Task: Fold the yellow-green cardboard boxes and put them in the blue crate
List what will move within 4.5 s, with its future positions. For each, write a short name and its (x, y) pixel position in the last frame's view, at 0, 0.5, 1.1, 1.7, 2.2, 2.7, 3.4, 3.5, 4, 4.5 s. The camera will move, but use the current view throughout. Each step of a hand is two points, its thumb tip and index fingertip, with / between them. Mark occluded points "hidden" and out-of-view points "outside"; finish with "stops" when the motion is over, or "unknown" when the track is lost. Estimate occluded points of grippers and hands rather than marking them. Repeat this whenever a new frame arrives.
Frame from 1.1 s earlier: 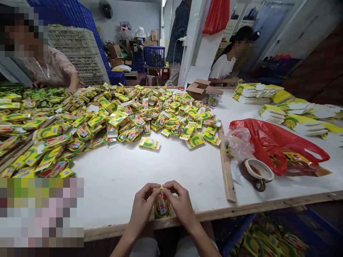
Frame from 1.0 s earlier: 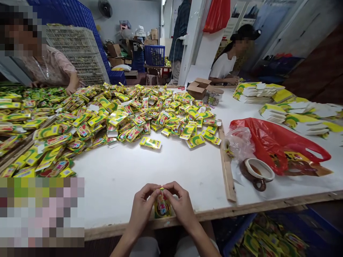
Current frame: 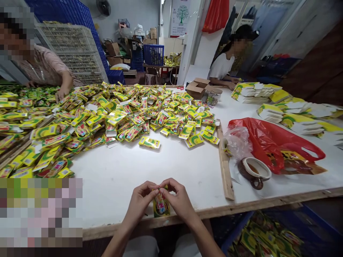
yellow-green cardboard box: (161, 203) (253, 223) hidden hidden hidden hidden hidden hidden hidden hidden
yellow-green cardboard box: (150, 143) (150, 143) (170, 185) (161, 202) (160, 201) (167, 200) hidden hidden hidden hidden
yellow-green cardboard box: (133, 132) (133, 132) (133, 132) (133, 132) (133, 132) (133, 132) (159, 169) (165, 183) (164, 199) (162, 201)
left hand: (159, 190)/(159, 190) (153, 155)/(154, 144) (164, 180)/(163, 169) (158, 188)/(160, 184) (159, 185)/(159, 186) (156, 179)/(158, 176) (159, 171)/(152, 159) (165, 186)/(158, 171) (161, 191)/(163, 187) (162, 187)/(163, 186)
right hand: (161, 189)/(160, 189) (241, 204)/(240, 202) (177, 185)/(177, 176) (164, 187)/(161, 184) (162, 184)/(160, 185) (173, 185)/(170, 186) (183, 190)/(181, 183) (174, 187)/(174, 178) (168, 188)/(165, 186) (165, 186)/(163, 187)

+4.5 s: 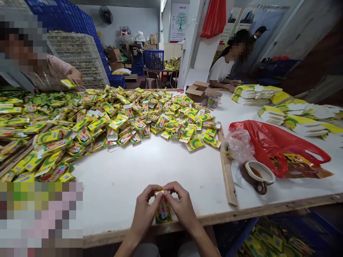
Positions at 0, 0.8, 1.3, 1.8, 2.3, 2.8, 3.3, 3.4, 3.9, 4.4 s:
yellow-green cardboard box: (163, 206) (163, 204) (163, 207) (174, 206) hidden hidden hidden hidden hidden hidden
yellow-green cardboard box: hidden hidden (128, 138) (128, 138) (130, 136) (159, 201) (163, 207) stops
left hand: (163, 192)/(164, 191) (161, 189)/(161, 190) (162, 195)/(163, 193) (156, 186)/(154, 177) (135, 140)/(133, 140) (155, 193)/(154, 186) (159, 195)/(161, 190) (160, 196)/(163, 191) (162, 191)/(162, 192) (163, 199)/(163, 194)
right hand: (166, 190)/(164, 192) (164, 186)/(165, 190) (164, 194)/(164, 193) (181, 194)/(178, 190) (242, 213)/(241, 204) (168, 196)/(167, 188) (169, 190)/(167, 187) (168, 193)/(165, 190) (166, 188)/(165, 191) (165, 196)/(164, 193)

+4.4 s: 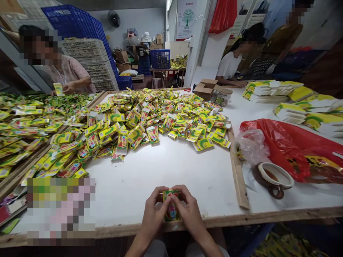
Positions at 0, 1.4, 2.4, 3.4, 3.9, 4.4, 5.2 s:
yellow-green cardboard box: hidden (123, 136) (173, 202) (173, 204) (179, 204) hidden hidden
yellow-green cardboard box: hidden hidden hidden hidden hidden (109, 148) (174, 204)
left hand: (170, 197)/(170, 192) (133, 138)/(129, 129) (174, 202)/(171, 185) (170, 187)/(171, 187) (166, 186)/(168, 180) (117, 148)/(117, 145) (169, 197)/(168, 186)
right hand: (173, 194)/(171, 192) (274, 217)/(270, 210) (178, 194)/(180, 186) (173, 184)/(172, 188) (186, 191)/(183, 192) (251, 209)/(248, 203) (178, 198)/(180, 187)

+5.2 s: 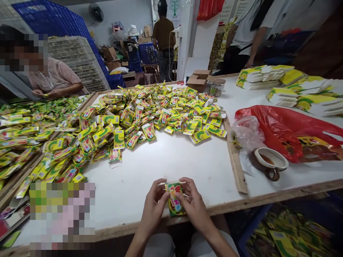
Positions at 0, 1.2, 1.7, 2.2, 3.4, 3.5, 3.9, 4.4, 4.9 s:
yellow-green cardboard box: (132, 141) (132, 141) (132, 141) (135, 141) (172, 199) stops
left hand: (169, 192)/(168, 182) (171, 184)/(172, 185) (169, 186)/(172, 186) (141, 148)/(132, 139) (171, 189)/(171, 182) (171, 190)/(173, 187) (171, 191)/(173, 187) (170, 185)/(174, 186) (170, 190)/(174, 189)
right hand: (178, 193)/(180, 182) (175, 183)/(173, 184) (176, 185)/(175, 188) unknown

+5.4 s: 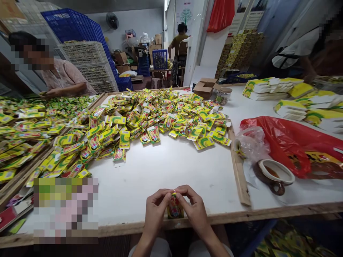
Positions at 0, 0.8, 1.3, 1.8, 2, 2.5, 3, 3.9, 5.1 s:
yellow-green cardboard box: (175, 205) (175, 204) (194, 203) hidden hidden hidden hidden hidden hidden
yellow-green cardboard box: (119, 155) (119, 155) (119, 155) (123, 155) (140, 173) (169, 191) (172, 202) (172, 200) hidden
left hand: (172, 193)/(176, 193) (173, 195)/(174, 189) (162, 184)/(162, 179) (128, 161)/(117, 156) (138, 179)/(134, 168) (164, 184)/(157, 172) (169, 197)/(170, 190) (169, 186)/(169, 187) (129, 154)/(130, 148)
right hand: (178, 193)/(176, 194) (177, 195)/(175, 192) (203, 196)/(200, 192) unknown

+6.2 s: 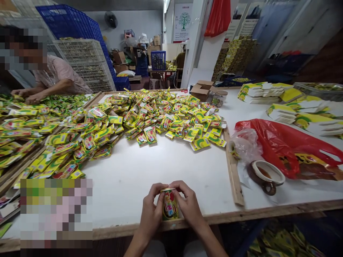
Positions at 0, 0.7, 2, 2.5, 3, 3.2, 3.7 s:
yellow-green cardboard box: (150, 135) (150, 135) (150, 135) (150, 135) (152, 140) (167, 172) (170, 203)
left hand: (165, 193)/(167, 188) (166, 186)/(168, 188) (168, 192)/(171, 194) (160, 165)/(160, 159) (153, 139)/(149, 135) (162, 169)/(162, 167) (167, 194)/(169, 191)

